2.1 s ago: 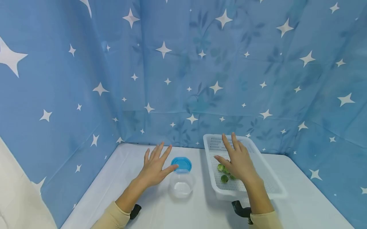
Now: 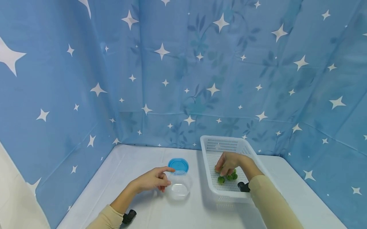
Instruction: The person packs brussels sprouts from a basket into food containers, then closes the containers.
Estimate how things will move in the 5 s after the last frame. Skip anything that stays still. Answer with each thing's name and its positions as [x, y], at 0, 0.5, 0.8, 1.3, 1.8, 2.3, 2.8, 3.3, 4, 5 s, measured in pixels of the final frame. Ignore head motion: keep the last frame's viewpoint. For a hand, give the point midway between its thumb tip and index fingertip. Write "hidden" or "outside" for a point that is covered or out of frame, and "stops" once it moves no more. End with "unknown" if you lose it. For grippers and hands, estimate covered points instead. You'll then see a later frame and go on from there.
dark green brussels sprout: [221, 180] [221, 180] [221, 181] [221, 181] [221, 169] [209, 153] [201, 154] [195, 158] [186, 164] [180, 174]
right hand: [222, 174] [222, 178] [223, 180] [224, 180] [222, 169] [212, 154] [204, 157] [196, 159] [187, 167] [181, 176]

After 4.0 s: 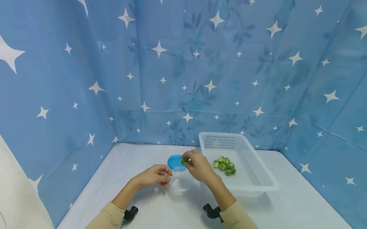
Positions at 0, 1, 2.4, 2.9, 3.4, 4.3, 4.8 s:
dark green brussels sprout: [185, 160] [179, 170] [175, 179] stops
right hand: [186, 163] [180, 171] [178, 181] [178, 183] [179, 180] [185, 159] [186, 151]

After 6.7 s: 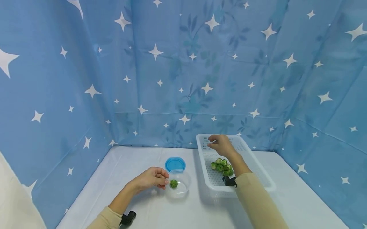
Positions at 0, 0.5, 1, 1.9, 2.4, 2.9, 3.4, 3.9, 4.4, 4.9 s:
pale green brussels sprout: [213, 165] [213, 165] [213, 165] [213, 165] [213, 166] [213, 166] [212, 163] [211, 155] [210, 144] [199, 141]
right hand: [211, 143] [211, 150] [211, 155] [214, 163] [214, 166] [214, 167] [214, 163] [212, 156] [211, 145] [200, 142]

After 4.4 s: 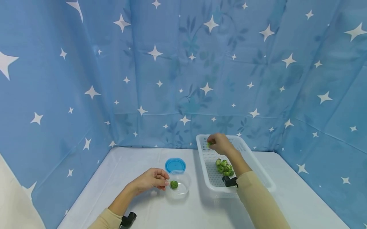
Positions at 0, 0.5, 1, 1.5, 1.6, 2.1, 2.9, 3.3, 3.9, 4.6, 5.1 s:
pale green brussels sprout: [210, 144] [198, 142] [190, 150] [188, 158] [188, 159] [183, 164] [180, 172] [178, 174] [177, 179] [175, 183] [175, 187]
right hand: [210, 145] [200, 143] [191, 153] [189, 160] [189, 161] [185, 166] [182, 174] [180, 175] [178, 180] [177, 184] [177, 188]

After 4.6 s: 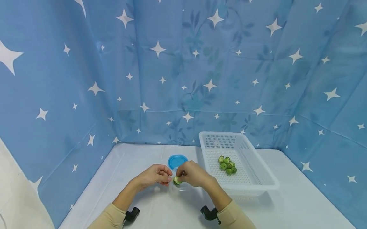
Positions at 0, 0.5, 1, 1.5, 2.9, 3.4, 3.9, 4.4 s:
right hand: [180, 181] [180, 185] [179, 188] [179, 187] [185, 162] [193, 149] [204, 140] [212, 139]

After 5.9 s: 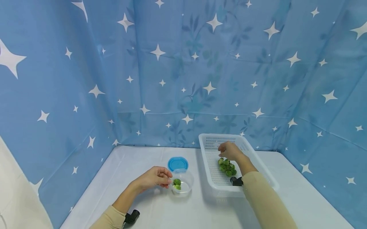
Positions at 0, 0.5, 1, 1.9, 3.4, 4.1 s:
pale green brussels sprout: [221, 162] [221, 162] [220, 162] [219, 162] [214, 149] [204, 137]
right hand: [222, 154] [222, 157] [222, 160] [222, 162] [217, 147] [207, 136]

